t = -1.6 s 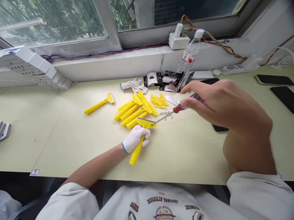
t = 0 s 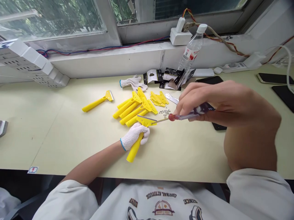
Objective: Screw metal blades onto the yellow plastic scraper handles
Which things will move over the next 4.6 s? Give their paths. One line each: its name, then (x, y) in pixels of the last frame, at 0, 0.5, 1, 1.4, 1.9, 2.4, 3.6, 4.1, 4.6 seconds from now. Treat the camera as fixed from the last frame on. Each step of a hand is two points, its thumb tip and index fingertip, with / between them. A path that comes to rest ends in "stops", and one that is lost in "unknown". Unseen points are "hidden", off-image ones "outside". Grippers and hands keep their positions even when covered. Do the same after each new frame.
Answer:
screwdriver with red and clear handle: (173, 117) (184, 111) (193, 105) stops
left hand: (148, 130)/(145, 136) (149, 130)/(145, 136) (151, 132)/(153, 134) (152, 131)/(151, 137) (149, 131)/(148, 137) (148, 130)/(147, 136) (150, 131)/(148, 138) (150, 131)/(147, 137) (150, 127)/(146, 134)

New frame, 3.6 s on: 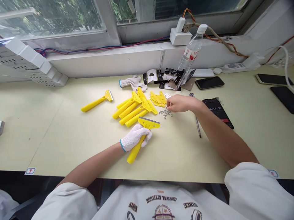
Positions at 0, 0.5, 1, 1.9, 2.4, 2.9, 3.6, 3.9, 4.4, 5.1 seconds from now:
metal scraper blade: (150, 120) (142, 118) (143, 118) (152, 123) (150, 122) (150, 122) (169, 97) hidden hidden hidden
yellow plastic clamp plate: hidden hidden hidden hidden hidden hidden hidden hidden (155, 131) (156, 119)
left hand: (150, 131)/(148, 139) (149, 131)/(147, 138) (150, 128)/(145, 135) (150, 136)/(146, 141) (151, 138)/(148, 141) (151, 139)/(148, 143) (151, 138)/(159, 129) (152, 137)/(159, 130) (152, 139)/(159, 130) (154, 140)/(157, 120)
right hand: (170, 110)/(171, 110) (157, 122)/(154, 127) (154, 123)/(148, 126) (165, 111)/(165, 110) (158, 127)/(162, 125) (157, 125)/(163, 124) (168, 105)/(177, 106) (160, 131)/(167, 134) (161, 136)/(164, 138) (166, 120)/(166, 120)

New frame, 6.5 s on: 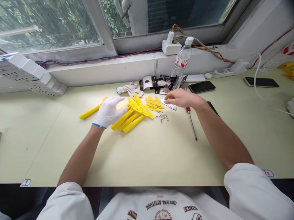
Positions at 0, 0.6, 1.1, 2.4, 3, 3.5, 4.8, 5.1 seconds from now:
screwdriver with red and clear handle: (189, 112) (189, 112) (190, 111) (169, 105) (168, 105) hidden (172, 106) (173, 102)
yellow plastic scraper: (95, 109) (95, 105) (130, 131) (141, 145) (141, 146) (140, 148) stops
left hand: (128, 109)/(128, 101) (102, 108)/(99, 103) (135, 124)/(139, 113) (152, 135)/(155, 130) (152, 136)/(156, 128) (152, 137)/(155, 132) (152, 148)/(158, 139) (152, 148)/(159, 137)
right hand: (165, 102)/(165, 104) (180, 104)/(188, 103) (183, 104)/(187, 105) (168, 93)/(171, 85) (168, 95)/(164, 86) unknown

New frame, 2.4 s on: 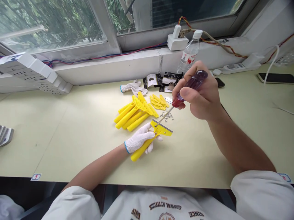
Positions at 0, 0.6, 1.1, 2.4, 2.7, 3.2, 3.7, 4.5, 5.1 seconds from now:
screwdriver with red and clear handle: (177, 103) (175, 103) hidden (179, 105) (180, 101) (176, 106) (178, 106) (177, 111) (178, 114)
left hand: (157, 134)/(160, 129) (156, 135)/(160, 127) (157, 136)/(160, 131) (157, 147)/(163, 138) (157, 147)/(164, 136) (156, 144)/(160, 137) stops
right hand: (176, 90)/(178, 82) (176, 92)/(171, 83) unknown

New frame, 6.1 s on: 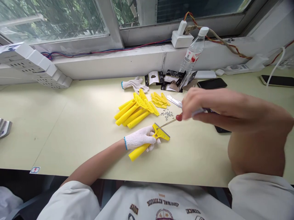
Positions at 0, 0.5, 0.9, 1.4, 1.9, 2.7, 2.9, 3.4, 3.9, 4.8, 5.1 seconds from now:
screwdriver with red and clear handle: (179, 117) (181, 113) (179, 109) (178, 111) (179, 110) (184, 112) (177, 116) (179, 113) (186, 110) (192, 108) (194, 108)
right hand: (194, 118)/(186, 119) (186, 104)/(184, 104) (181, 98)/(184, 100) (182, 105)/(178, 103) (183, 112)/(176, 95) (185, 93)/(190, 96) (184, 114)/(185, 107) (182, 106)/(191, 104) unknown

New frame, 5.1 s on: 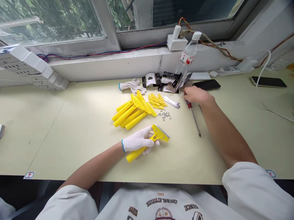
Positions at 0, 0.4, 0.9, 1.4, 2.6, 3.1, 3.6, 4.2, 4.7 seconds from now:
left hand: (155, 144)/(161, 134) (155, 148)/(161, 137) (155, 147)/(160, 136) (158, 142)/(159, 128) (157, 139)/(155, 134) (156, 139)/(156, 132) (155, 136)/(158, 133) (156, 133)/(159, 131) unknown
right hand: (182, 98)/(185, 98) (146, 116)/(153, 128) (144, 120)/(149, 130) (145, 122)/(149, 130) (161, 111)/(160, 110) (163, 112)/(163, 112) (156, 114)/(158, 115) (154, 125)/(150, 130) (151, 127)/(150, 133)

